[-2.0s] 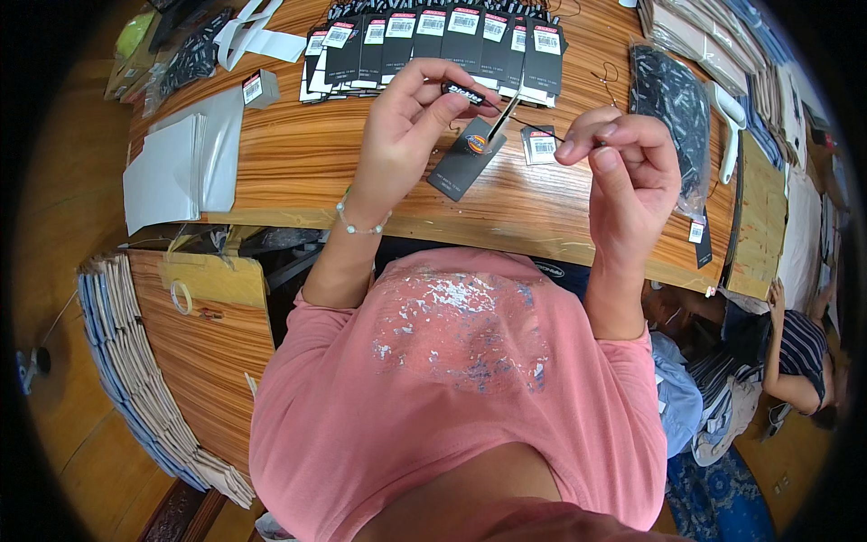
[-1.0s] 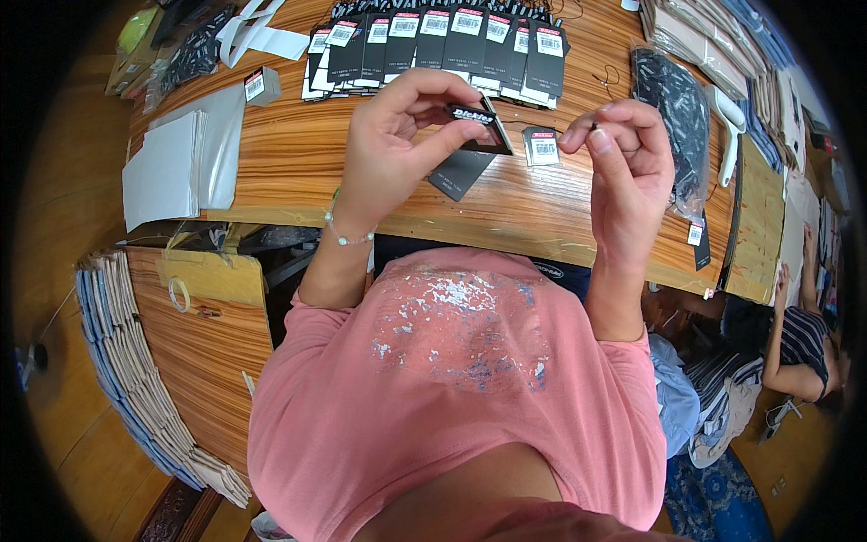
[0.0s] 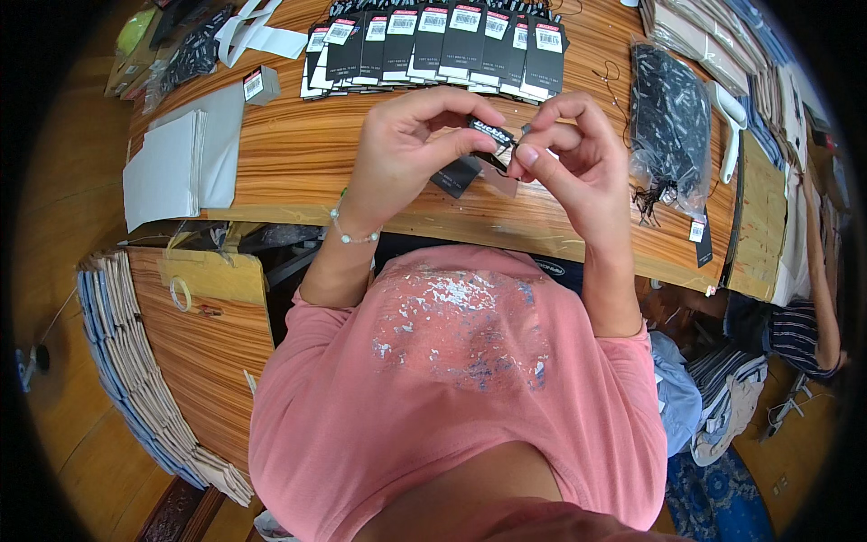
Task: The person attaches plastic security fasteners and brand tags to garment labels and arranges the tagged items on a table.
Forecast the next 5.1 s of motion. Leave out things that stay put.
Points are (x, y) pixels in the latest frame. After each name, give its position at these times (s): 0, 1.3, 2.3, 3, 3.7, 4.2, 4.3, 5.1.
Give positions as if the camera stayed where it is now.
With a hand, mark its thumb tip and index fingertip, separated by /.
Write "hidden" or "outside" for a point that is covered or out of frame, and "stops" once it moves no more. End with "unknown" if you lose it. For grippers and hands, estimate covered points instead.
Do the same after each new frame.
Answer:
black hang tag set with cord: (497, 157) (494, 162) (506, 172) (453, 137) (363, 47) stops
black logo brand tag: (455, 176) (455, 176) (455, 176) (455, 176) (455, 176) (455, 176) (455, 176) (461, 159)
left hand: (486, 141)/(494, 117) (489, 161)/(496, 145) (479, 112)/(479, 73) (461, 123)/(465, 72) (373, 28)/(371, 7) (342, 42)/(329, 18) (329, 63)/(316, 42) (467, 159)/(477, 116)
right hand: (522, 152)/(535, 125) (514, 168)/(530, 143) (532, 110)/(524, 126) (530, 36)/(510, 27) outside outside outside (548, 158)/(554, 121)

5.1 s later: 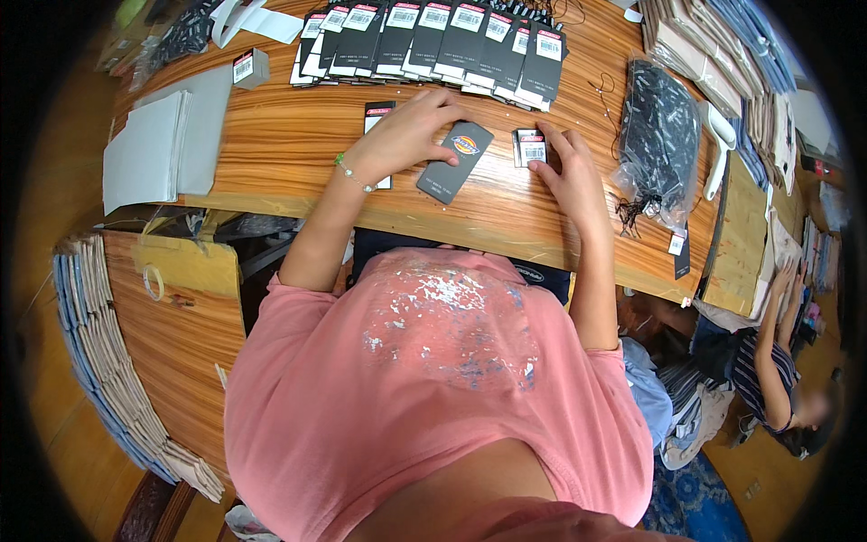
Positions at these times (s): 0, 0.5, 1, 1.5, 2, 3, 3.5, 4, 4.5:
black logo brand tag: (454, 161) (450, 156) (449, 153) (462, 148) (519, 180) (512, 170) (507, 171) (550, 198) (546, 194)
small barcode tag: (531, 148) (534, 153) (505, 151) (505, 155) (536, 157) (521, 151) (519, 154) (561, 189) (558, 188)
black cord fastener: hidden hidden hidden hidden hidden (660, 212) (699, 224) (663, 187) (583, 165)
left hand: (455, 160)/(470, 118) (449, 153)/(448, 109) (448, 146)/(438, 118) (453, 124)/(450, 113) (510, 156)/(513, 122) (501, 149)/(506, 120) (501, 152)/(507, 125) (542, 181)/(554, 164) (548, 181)/(560, 167)
right hand: (537, 165)/(546, 129) (538, 155)/(540, 133) (510, 152)/(511, 132) (510, 151)/(515, 132) (544, 158)/(558, 141) (662, 217)/(665, 212) (702, 231)/(703, 220) (669, 195)/(670, 176) (591, 170)/(588, 155)

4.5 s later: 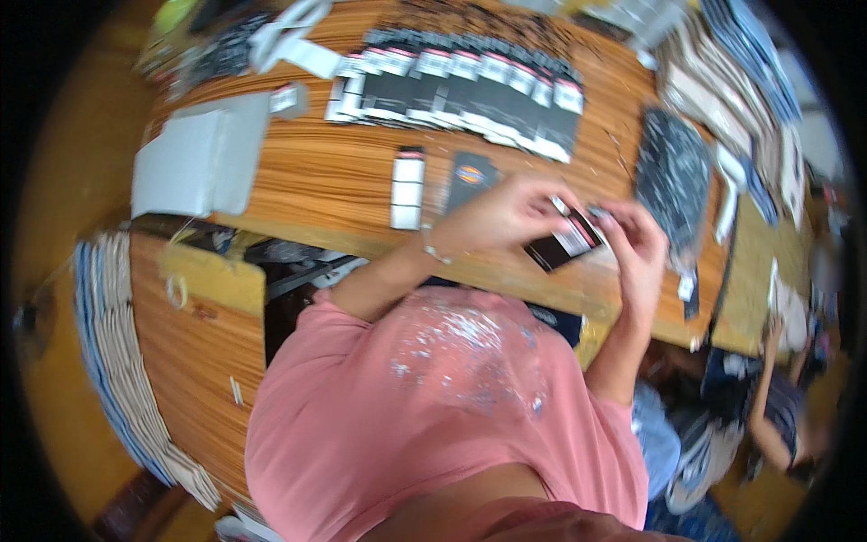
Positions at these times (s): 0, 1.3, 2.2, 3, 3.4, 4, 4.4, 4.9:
black logo brand tag: (562, 241) (546, 231) (549, 193) (564, 186) (566, 192) (550, 206) stops
small barcode tag: (573, 236) (557, 228) (552, 186) (565, 187) (567, 192) (558, 199) stops
black cord fastener: (597, 214) (560, 203) (598, 215) (571, 199) (562, 224) (564, 228) (575, 204) (576, 200)
left hand: (564, 229)/(576, 216) (551, 225)/(563, 218) (541, 183)/(550, 163) (550, 193)/(564, 174) (548, 198)/(565, 183) (549, 204)/(557, 183) (549, 201)/(558, 182) (555, 205)/(563, 187)
right hand: (604, 219)/(603, 205) (570, 220)/(557, 193) (609, 203)/(602, 190) (571, 196)/(572, 200) (572, 198)/(567, 200) (569, 201)/(571, 197) (571, 203)/(582, 190) (571, 201)/(580, 194)

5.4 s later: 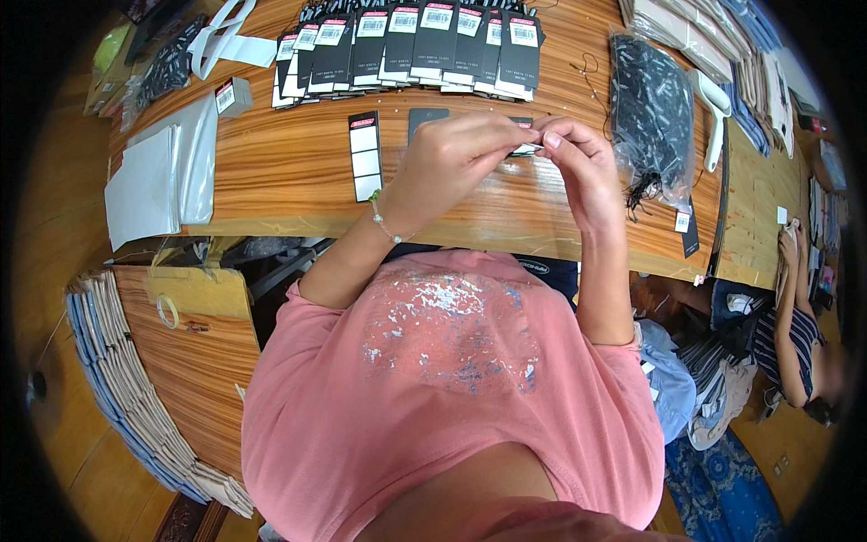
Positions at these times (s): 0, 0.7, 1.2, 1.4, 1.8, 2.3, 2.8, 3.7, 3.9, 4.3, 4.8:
black logo brand tag: (523, 138) (529, 149) (489, 164) (475, 172) (490, 175) (489, 174) (492, 174) (496, 175) (512, 184) (511, 167) (507, 176)
small barcode tag: (528, 138) (542, 165) hidden hidden hidden hidden hidden hidden hidden hidden (512, 163)
black cord fastener: (540, 141) (531, 186) (526, 161) (501, 153) (510, 138) (513, 141) (507, 138) (518, 137) (519, 141) (542, 131) (548, 122)
long white label tag: (366, 156) (366, 156) (375, 148) (435, 136) (490, 134) (497, 131) (500, 132) (497, 120) (396, 104) (417, 116) (476, 177)
left hand: (515, 149)/(532, 135) (365, 136)/(351, 106) (367, 128)/(359, 106) (429, 123)/(421, 97) (488, 141)/(489, 122) (484, 142)/(485, 122) (484, 143)/(490, 123) (481, 145)/(490, 132) (488, 161)/(504, 151) (492, 164)/(502, 158) (496, 167)/(492, 124)
right hand: (551, 135)/(539, 135) (601, 140)/(592, 120) (539, 153)/(553, 119) (504, 150)/(518, 126) (515, 143)/(537, 123) (516, 138)/(547, 114) (516, 133)/(537, 106) (523, 125)/(514, 118) (516, 131)/(511, 134) (579, 105)/(572, 110) (651, 112)/(630, 102)

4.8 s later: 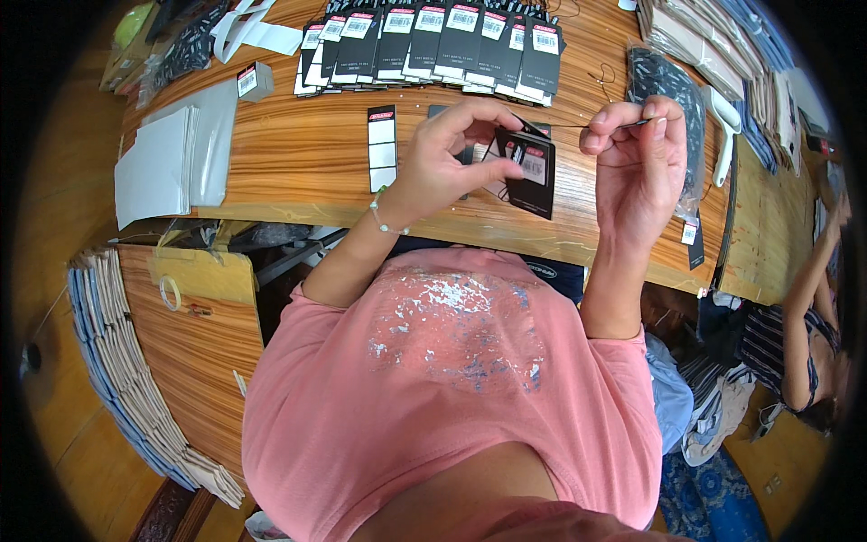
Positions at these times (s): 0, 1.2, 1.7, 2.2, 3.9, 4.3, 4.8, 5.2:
black logo brand tag: (527, 175) (536, 149) (517, 147) (508, 169) (490, 164) (468, 131) (377, 78) (338, 52)
small barcode tag: (532, 163) (541, 149) (525, 158) (510, 168) hidden (471, 126) (383, 52) (337, 31)
black cord fastener: (569, 126) (571, 154) (514, 127) (515, 139) (503, 126) (511, 70) outside outside
long white label tag: (496, 173) (530, 155) (529, 149) (530, 164) hidden hidden (350, 119) (313, 84)
left hand: (516, 167)/(515, 124) (527, 146)/(524, 122) (511, 138)/(518, 112) (511, 146)/(521, 127) (503, 160)/(514, 142) (485, 135)/(457, 76) (378, 51)/(376, 26) (334, 31)/(332, 14)
right hand: (668, 122)/(649, 112) (659, 146)/(654, 136) (549, 156)/(566, 123) (545, 166)/(559, 134) (520, 146)/(508, 147) (524, 65)/(492, 75) outside outside

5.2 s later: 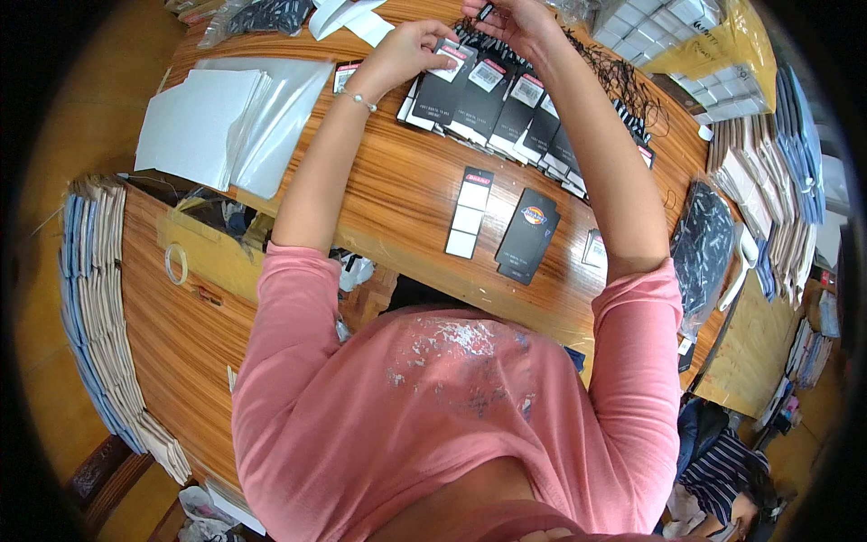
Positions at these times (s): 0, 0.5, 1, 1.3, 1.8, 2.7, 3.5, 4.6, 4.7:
black cord fastener: (484, 15) (463, 34) hidden hidden hidden hidden hidden hidden hidden
black logo brand tag: (527, 234) (527, 234) (527, 234) (527, 234) (523, 241) (566, 267) (567, 273) (564, 289) (567, 293)
small barcode tag: (595, 249) (595, 249) (595, 249) (595, 249) (597, 249) (581, 262) (582, 266) (578, 287) (580, 291)
black cord fastener: hidden hidden hidden hidden hidden hidden (663, 308) (724, 347) (723, 347)
left hand: (456, 65)/(458, 45) (437, 80)/(433, 45) (475, 185)/(480, 166) (526, 223)/(528, 191) (540, 241)/(542, 212) (581, 259)/(591, 229) (583, 267)/(593, 239) (581, 281)/(591, 264) (582, 284)/(593, 268)
right hand: outside outside outside (595, 203)/(597, 193) (604, 250)/(614, 239) (650, 308)/(652, 303) (665, 308)/(668, 311) (720, 351)/(726, 347) (719, 352)/(728, 348)

